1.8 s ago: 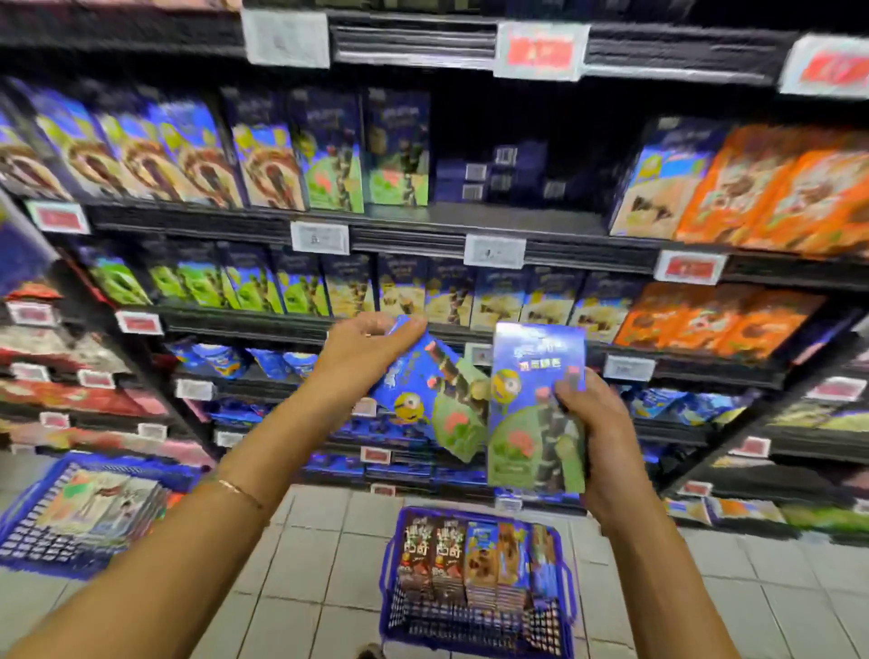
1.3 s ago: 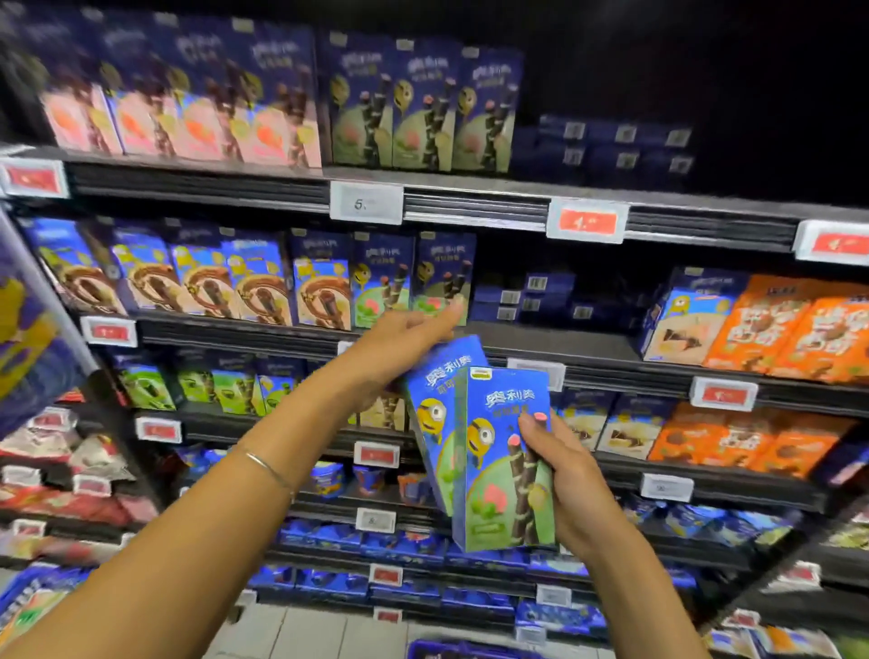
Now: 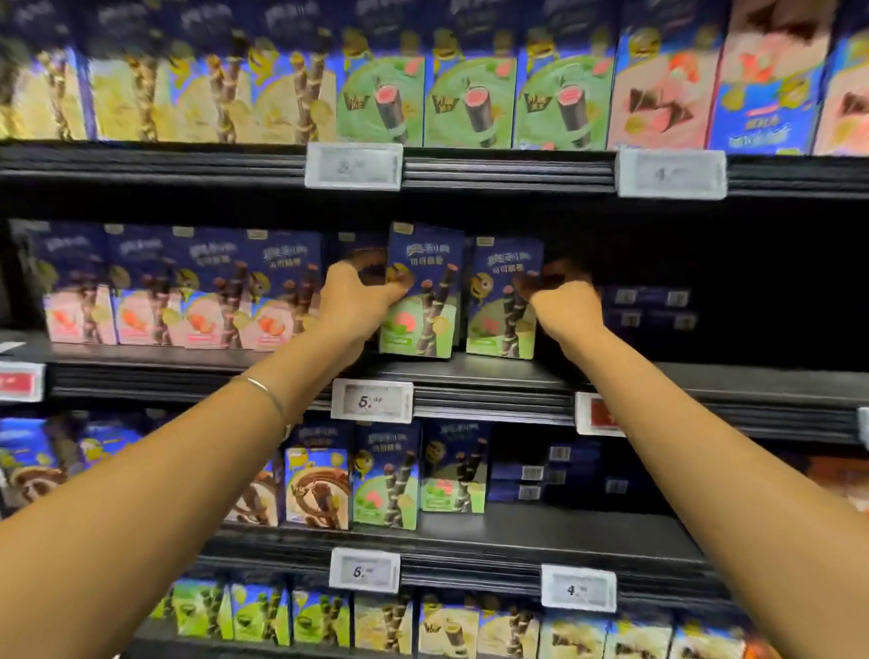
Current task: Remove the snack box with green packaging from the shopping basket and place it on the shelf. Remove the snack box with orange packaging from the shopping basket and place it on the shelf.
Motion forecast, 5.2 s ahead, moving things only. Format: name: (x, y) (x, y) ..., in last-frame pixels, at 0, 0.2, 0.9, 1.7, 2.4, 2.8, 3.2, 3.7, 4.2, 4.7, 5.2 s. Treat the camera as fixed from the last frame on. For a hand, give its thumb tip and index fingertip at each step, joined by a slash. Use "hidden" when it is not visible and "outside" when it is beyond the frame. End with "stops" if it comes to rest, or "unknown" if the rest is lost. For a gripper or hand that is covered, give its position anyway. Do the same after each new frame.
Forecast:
green and blue Oreo wafer roll box: (421, 291) (426, 294) (426, 293) (430, 293) (431, 293) (432, 294) (471, 314) hidden hidden hidden hidden
left hand: (411, 281)/(391, 267) (414, 283)/(393, 271) (409, 282)/(394, 273) (418, 308)/(392, 281) (417, 314)/(396, 291) (408, 270)/(390, 271) (407, 392)/(401, 376) outside outside outside outside
right hand: (515, 284)/(532, 279) (515, 302)/(529, 293) (498, 293)/(520, 280) (500, 291)/(517, 286) (516, 323)/(519, 317) (521, 296)/(534, 299) (647, 402)/(637, 384) outside outside outside outside

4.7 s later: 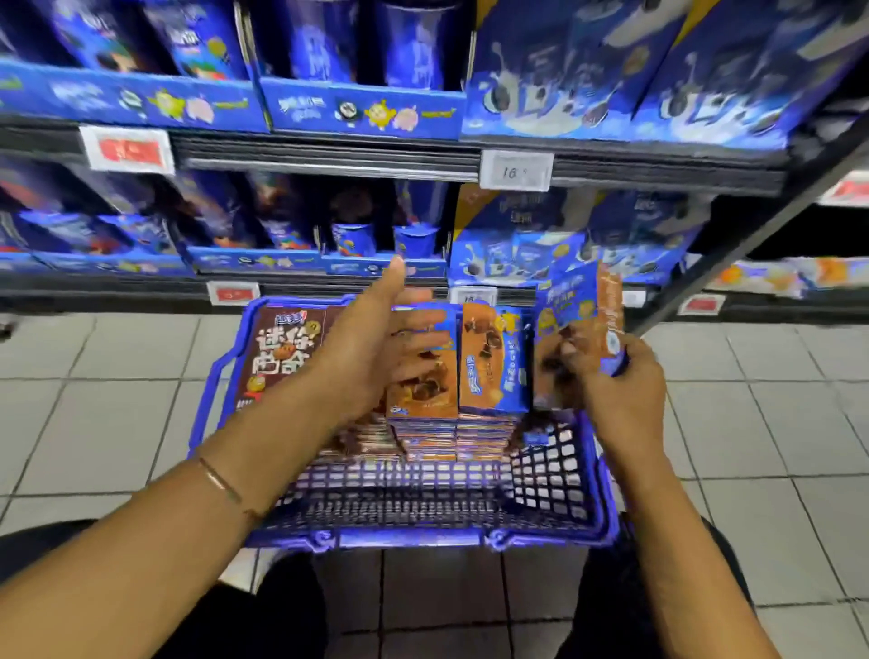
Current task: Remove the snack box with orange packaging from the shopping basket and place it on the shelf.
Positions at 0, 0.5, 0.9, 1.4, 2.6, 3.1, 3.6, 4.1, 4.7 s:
orange and blue Oreo snack box: (577, 334) (454, 338) (396, 314) (388, 329) (372, 320) (370, 346) (361, 318) (360, 313) (321, 289)
orange and blue Oreo snack box: (494, 359) (492, 356) (491, 354) (507, 341) (459, 349) (435, 309) (435, 326) (428, 321) (392, 288)
orange and blue Oreo snack box: hidden hidden hidden (489, 408) (489, 408) hidden hidden hidden (486, 360)
left hand: (398, 263)/(431, 301) (453, 309)/(460, 329) (387, 275)/(402, 296) (323, 262)/(394, 299) (385, 306)/(399, 316) (408, 292)/(417, 302) (423, 311)/(359, 283) (433, 321)/(367, 275) (396, 291)/(349, 276)
right hand: (568, 348)/(590, 343) (488, 348)/(475, 347) (480, 368)/(498, 375) (527, 339)/(516, 341) (501, 349)/(501, 311) (439, 359)/(469, 346) (430, 377)/(460, 318) (423, 370)/(444, 312) (464, 397)/(503, 375)

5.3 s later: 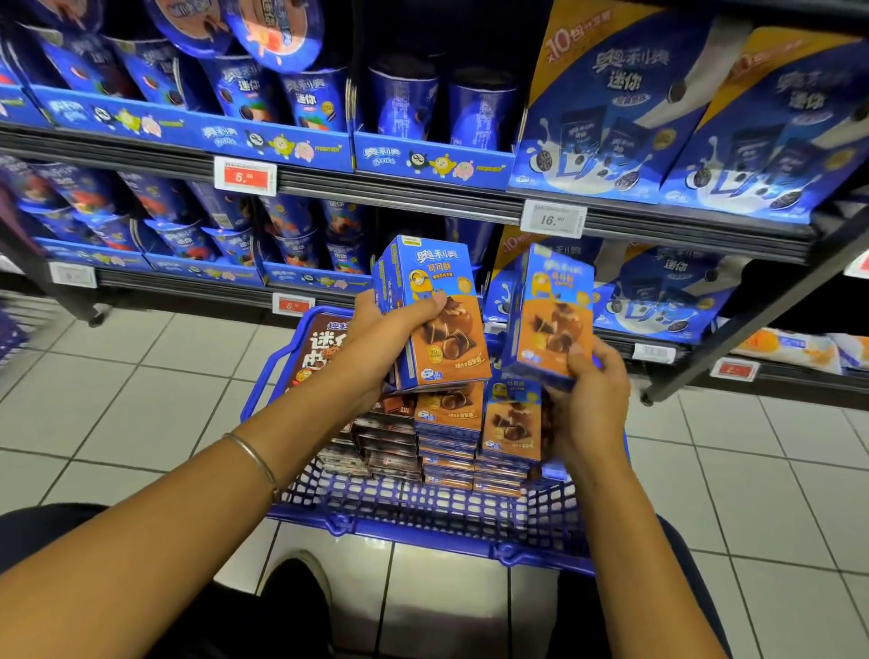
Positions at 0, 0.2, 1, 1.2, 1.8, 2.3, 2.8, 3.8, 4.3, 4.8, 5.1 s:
orange and blue Oreo snack box: (384, 296) (387, 297) (381, 290) (384, 276) (382, 281) (378, 282) (356, 265) (379, 279) (388, 256) (389, 232) (340, 95)
orange and blue Oreo snack box: (439, 311) (433, 318) (403, 303) (400, 289) (397, 288) (390, 286) (367, 272) (392, 279) (400, 252) (403, 232) (358, 96)
orange and blue Oreo snack box: (550, 315) (499, 290) (466, 286) (459, 289) (455, 297) (447, 287) (421, 270) (417, 281) (415, 260) (422, 244) (379, 134)
orange and blue Oreo snack box: (449, 405) (449, 405) (449, 405) (449, 405) (449, 405) (449, 405) (449, 385) (480, 261) (469, 251) (472, 204) outside
left hand: (443, 300)/(408, 297) (446, 285)/(418, 294) (416, 274)/(402, 279) (396, 268)/(391, 268) (388, 271)/(398, 287) (451, 297)/(401, 261) (424, 275)/(387, 258) (445, 273)/(404, 259) (424, 238)/(382, 239) (424, 207)/(419, 235) outside/(372, 172)
right hand: (570, 348)/(572, 339) (542, 314)/(530, 309) (480, 322)/(488, 300) (477, 329)/(485, 301) (472, 335)/(481, 311) (477, 322)/(476, 298) (444, 394)/(466, 401) (497, 290)/(491, 284) (482, 296)/(472, 275) (484, 268)/(473, 259) (473, 112)/(474, 138)

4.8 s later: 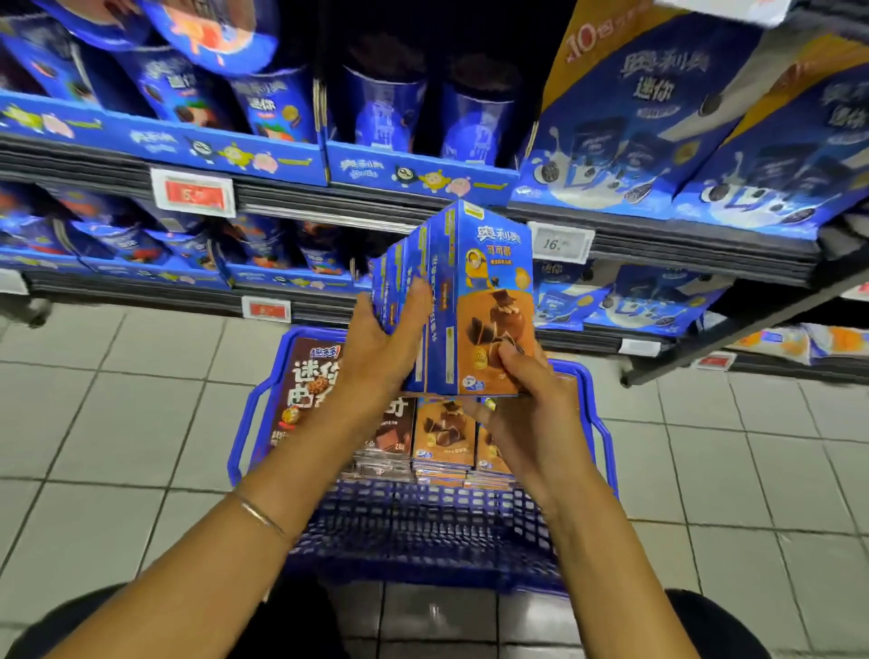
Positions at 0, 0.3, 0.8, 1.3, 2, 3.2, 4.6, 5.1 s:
orange and blue Oreo snack box: (380, 292) (324, 205) hidden hidden hidden hidden hidden hidden
orange and blue Oreo snack box: (396, 292) (347, 205) hidden hidden hidden hidden hidden hidden
orange and blue Oreo snack box: (418, 302) (374, 229) hidden hidden hidden hidden hidden hidden
orange and blue Oreo snack box: (485, 302) (490, 214) hidden hidden hidden hidden hidden hidden
left hand: (423, 277)/(413, 283) (356, 119)/(363, 252) unknown
right hand: (492, 348)/(476, 318) (510, 284)/(498, 266) unknown

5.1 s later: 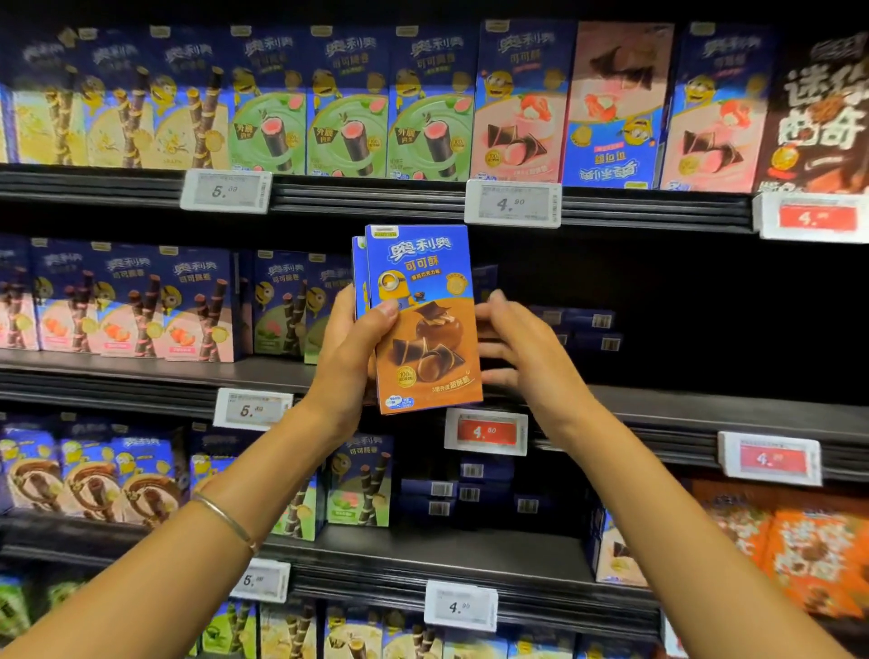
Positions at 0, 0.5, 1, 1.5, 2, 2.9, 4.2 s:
orange and blue Oreo snack box: (360, 292) (411, 276) hidden hidden hidden hidden (475, 325)
orange and blue Oreo snack box: (367, 299) (415, 311) (414, 320) (415, 316) (424, 319) (419, 313) (551, 319)
orange and blue Oreo snack box: (422, 318) (470, 319) (499, 333) (536, 325) (538, 317) (523, 310) hidden
left hand: (399, 310)/(392, 293) (430, 273)/(429, 285) (389, 287)/(391, 285) (383, 281)/(386, 282) (393, 283)/(394, 285) (383, 280)/(396, 290) (465, 291)/(446, 285)
right hand: (487, 294)/(462, 314) (491, 322)/(493, 320) (518, 330)/(521, 327) (546, 329)/(551, 329) (542, 313)/(553, 317) (519, 310)/(530, 314) (574, 331)/(587, 314)

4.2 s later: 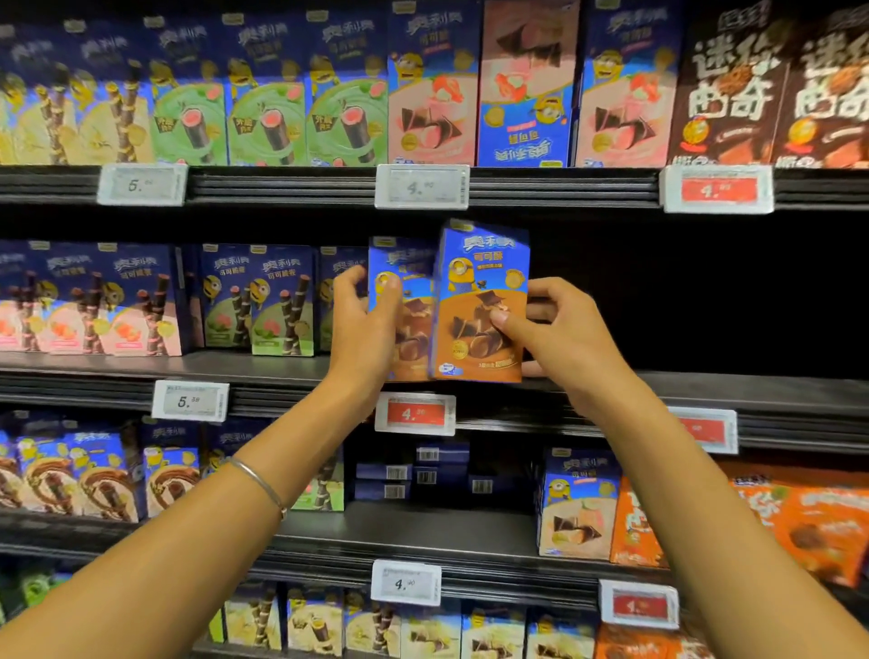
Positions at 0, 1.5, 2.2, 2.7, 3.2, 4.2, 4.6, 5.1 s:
green and blue Oreo wafer roll box: (282, 299) (282, 299) (282, 299) (279, 309) (279, 312) (263, 294) hidden hidden
orange and blue Oreo snack box: (403, 310) (386, 298) (453, 301) (429, 301) (414, 298) (392, 301) hidden hidden
orange and blue Oreo snack box: (481, 302) (528, 297) (525, 290) (525, 290) (525, 290) (525, 290) hidden hidden
left hand: (388, 276)/(374, 271) (372, 286)/(353, 286) (391, 279)/(373, 256) (352, 292)/(345, 226) (339, 295)/(340, 233) (348, 336)/(329, 275) outside outside
right hand: (493, 312)/(510, 295) (548, 286)/(597, 275) (474, 308)/(481, 312) (443, 296)/(464, 288) (423, 293)/(441, 291) (464, 314)/(471, 307) outside outside

